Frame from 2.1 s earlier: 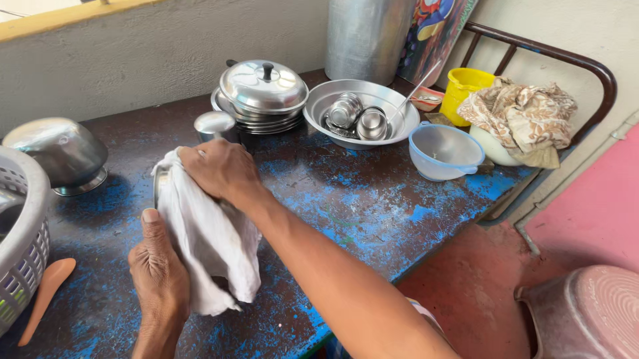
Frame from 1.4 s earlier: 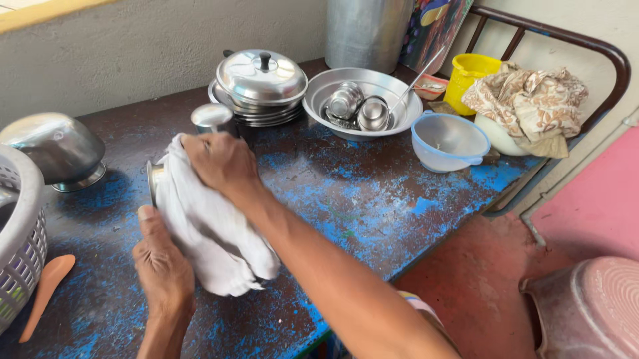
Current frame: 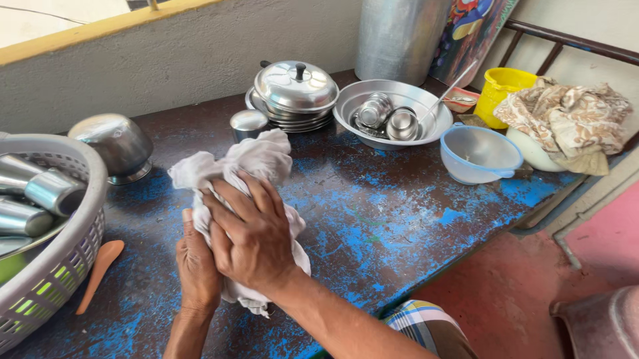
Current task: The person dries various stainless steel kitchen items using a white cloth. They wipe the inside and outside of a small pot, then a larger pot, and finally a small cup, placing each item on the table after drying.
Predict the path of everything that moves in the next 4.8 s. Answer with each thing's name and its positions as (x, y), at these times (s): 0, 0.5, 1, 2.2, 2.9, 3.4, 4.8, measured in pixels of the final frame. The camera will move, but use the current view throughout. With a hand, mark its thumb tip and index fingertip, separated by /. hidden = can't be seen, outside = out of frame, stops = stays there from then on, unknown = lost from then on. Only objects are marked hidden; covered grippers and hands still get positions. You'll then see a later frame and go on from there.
wide stainless steel pot: hidden (233, 217) (225, 217) hidden (218, 212) (225, 213) hidden
white cloth: (240, 199) (243, 200) (235, 198) (238, 231) (232, 220) (239, 225) (246, 212)
left hand: (187, 220)/(226, 229) (186, 214)/(223, 224) (181, 223)/(218, 228) (175, 209)/(219, 221) (180, 215)/(221, 230) (187, 220)/(214, 238) (197, 228)/(229, 237)
right hand: (220, 222)/(213, 198) (220, 241)/(213, 215) (208, 237)/(200, 205) (191, 183)/(197, 172) (180, 137)/(198, 154) (204, 146)/(212, 165) (220, 211)/(219, 188)

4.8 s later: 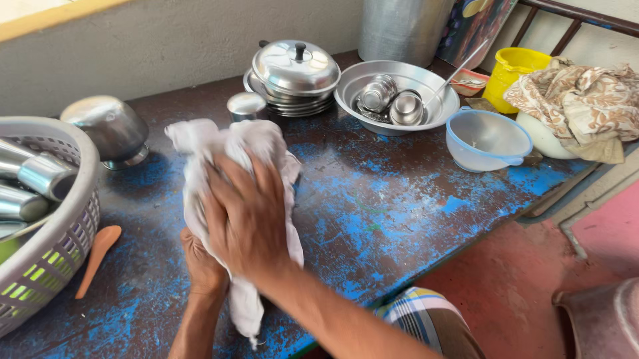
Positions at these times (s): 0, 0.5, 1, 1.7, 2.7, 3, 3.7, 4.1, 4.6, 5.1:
wide stainless steel pot: hidden (230, 225) hidden hidden (226, 200) (215, 192) (199, 192) (194, 186) (208, 182) (221, 196)
white cloth: (238, 194) (243, 219) (240, 213) (245, 215) (246, 160) (315, 176) (257, 174) (262, 178) (278, 186) (265, 162)
left hand: (190, 212)/(224, 220) (197, 224)/(219, 244) (188, 185)/(215, 204) (184, 200)/(213, 205) (181, 213)/(206, 242) (153, 207)/(192, 200) (129, 194)/(170, 177) (113, 192)/(152, 172) (143, 188)/(172, 169) (186, 192)/(210, 199)
right hand: (210, 193)/(209, 170) (206, 124)/(216, 134) (196, 167)/(206, 154) (223, 156)/(230, 162) (252, 115)/(258, 128) (348, 138)/(326, 135) (218, 149)/(211, 141) (245, 149)/(235, 142) (258, 131)/(253, 123) (242, 135)/(240, 121)

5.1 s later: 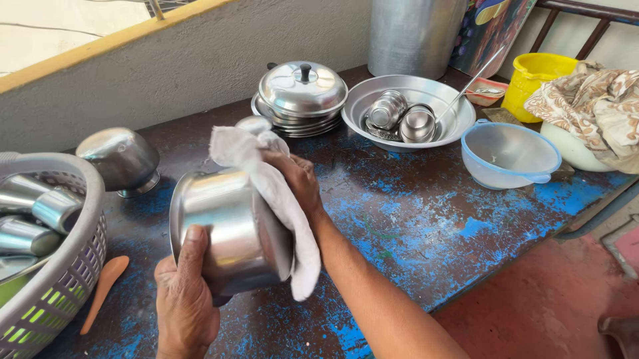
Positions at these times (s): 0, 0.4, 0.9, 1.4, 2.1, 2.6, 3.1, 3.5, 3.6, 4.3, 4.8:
wide stainless steel pot: (230, 231) (240, 212) (254, 241) (192, 220) (204, 215) (181, 214) (208, 226) (216, 229) (206, 233) (208, 221) (211, 222)
white cloth: (275, 194) (240, 191) (326, 195) (281, 246) (281, 253) (246, 268) (289, 252) (301, 261) (290, 260) (289, 245) (281, 261)
left hand: (194, 230)/(220, 234) (202, 238)/(203, 231) (162, 226)/(195, 221) (161, 240)/(180, 227) (147, 245)/(171, 226) (168, 250)/(187, 232) (167, 254)/(183, 238) (175, 253)/(190, 237) (173, 250)/(186, 236) (174, 250)/(183, 235) (158, 252)/(179, 230)
right hand: (250, 169)/(249, 154) (221, 225)/(214, 203) (327, 158)/(313, 170) (282, 186)/(262, 191) (285, 194)/(275, 202) (274, 203)/(263, 206) (279, 188)/(273, 195) (277, 188)/(271, 196) (274, 189)/(269, 198) (291, 197)/(279, 207) (286, 201)/(275, 213)

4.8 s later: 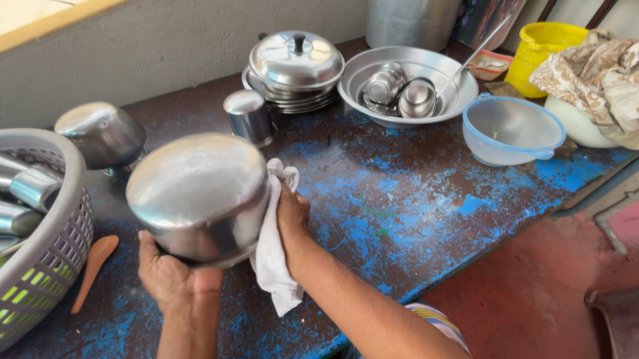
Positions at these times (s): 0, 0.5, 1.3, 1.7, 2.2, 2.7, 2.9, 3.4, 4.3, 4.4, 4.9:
wide stainless steel pot: (199, 200) (191, 184) (197, 190) (234, 231) (231, 234) (227, 231) (226, 244) (225, 242) (235, 237) (234, 244) (235, 246)
white cloth: (275, 239) (266, 236) (298, 205) (259, 171) (224, 178) (276, 181) (288, 184) (300, 204) (299, 215) (295, 216) (306, 212)
left hand: (144, 232)/(165, 209) (142, 231)/(163, 201) (98, 206)/(162, 201) (165, 200)/(194, 228) (153, 187)/(181, 232) (147, 190)/(169, 233) (146, 201)/(174, 227) (149, 187)/(184, 196) (182, 149)/(205, 180) (184, 146)/(205, 177) (174, 151)/(191, 193)
right hand: (278, 177)/(267, 190) (264, 180)/(240, 192) (333, 141)/(310, 134) (255, 156)/(253, 141) (212, 173)/(213, 162) (220, 163)/(220, 152) (189, 185)/(192, 170) (235, 174)/(236, 163) (256, 166)/(254, 158) (254, 176)/(247, 165) (245, 186)/(238, 174)

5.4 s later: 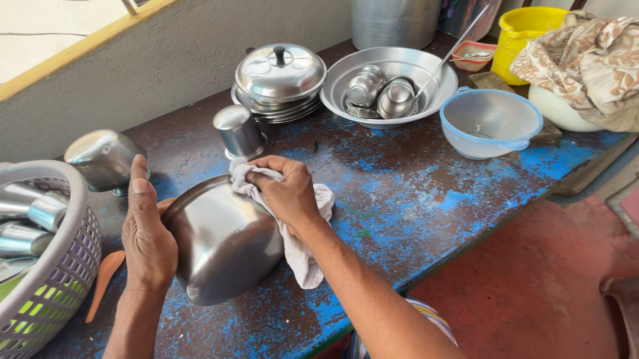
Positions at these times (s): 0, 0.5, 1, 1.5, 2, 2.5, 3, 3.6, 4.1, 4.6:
wide stainless steel pot: (223, 240) (216, 250) (222, 249) (214, 248) (233, 230) (237, 219) (228, 233) (223, 242) (222, 248) (236, 226)
white cloth: (292, 221) (281, 219) (250, 190) (222, 178) (220, 224) (223, 216) (298, 161) (225, 208) (226, 209) (264, 192)
left hand: (133, 183)/(135, 157) (174, 173)/(186, 193) (188, 181)/(192, 192) (205, 186)/(222, 194) (201, 172)/(216, 180) (209, 166)/(224, 170) (208, 165)/(218, 180) (214, 170)/(231, 178) (213, 173)/(230, 178) (223, 164)/(239, 173)
right hand: (248, 178)/(247, 171) (213, 195)/(216, 184) (224, 199)/(225, 191) (226, 176)/(227, 165) (168, 313)/(169, 296) (178, 268)/(191, 253) (311, 115)/(296, 118) (199, 208)/(218, 175) (215, 196)/(214, 190) (239, 144)/(241, 145)

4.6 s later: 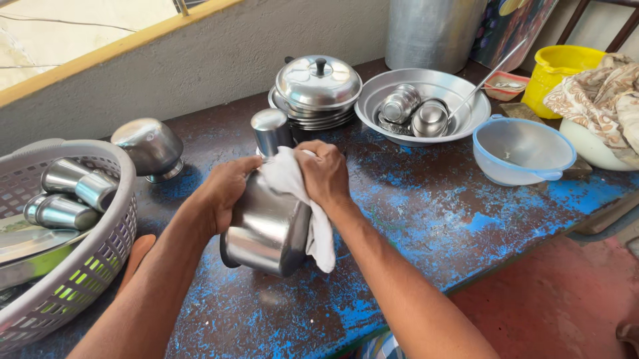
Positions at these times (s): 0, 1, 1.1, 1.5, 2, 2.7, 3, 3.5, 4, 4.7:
wide stainless steel pot: (266, 224) (274, 215) (275, 214) (260, 228) (268, 228) (269, 232) (279, 231) (281, 233) (230, 189) (205, 189)
white cloth: (302, 194) (264, 195) (261, 194) (262, 203) (265, 210) (302, 202) (271, 198) (279, 198) (294, 220) (242, 192)
left hand: (262, 165)/(274, 175) (264, 158)/(279, 170) (263, 162)/(279, 169) (255, 164)/(272, 177) (234, 167)/(262, 198) (241, 173)/(259, 209) (246, 176)/(258, 189) (220, 202)/(246, 222) (174, 206)/(200, 190) (149, 213)/(175, 197)
right hand: (286, 148)/(285, 149) (231, 262)/(239, 246) (237, 246)/(238, 229) (255, 234)/(257, 220) (250, 220)/(255, 206) (283, 160)/(290, 155) (233, 234)/(240, 218) (249, 210)/(256, 199) (287, 182)/(291, 171) (226, 225)/(237, 195)

